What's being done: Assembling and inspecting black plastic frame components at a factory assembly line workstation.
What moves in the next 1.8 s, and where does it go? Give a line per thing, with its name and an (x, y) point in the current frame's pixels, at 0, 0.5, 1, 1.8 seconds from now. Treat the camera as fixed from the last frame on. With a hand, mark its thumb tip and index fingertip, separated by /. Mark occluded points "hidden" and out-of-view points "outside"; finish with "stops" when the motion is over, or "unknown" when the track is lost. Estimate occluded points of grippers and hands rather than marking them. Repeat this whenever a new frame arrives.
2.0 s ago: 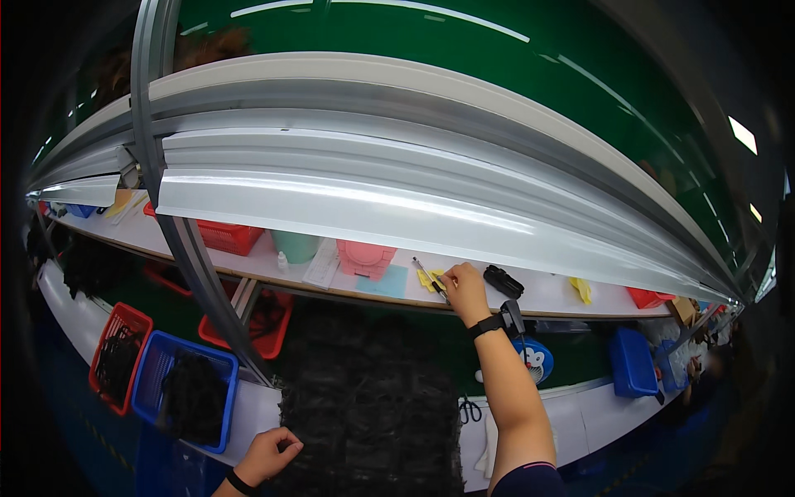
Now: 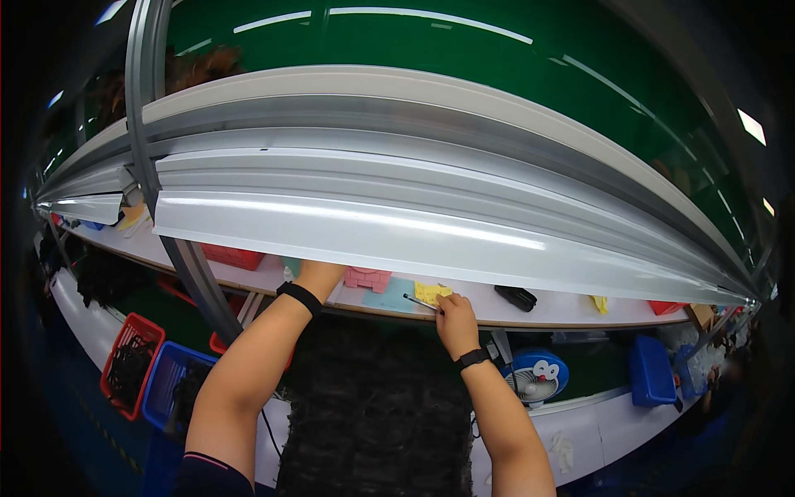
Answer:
black pen: (422, 303) (449, 351) (396, 455) hidden
left hand: (352, 248)/(352, 238) (331, 244)/(329, 233) (302, 198)/(299, 187) (333, 194)/(328, 182)
right hand: (442, 309)/(441, 304) (446, 359)/(451, 359) (409, 465)/(407, 456) (385, 470)/(384, 461)

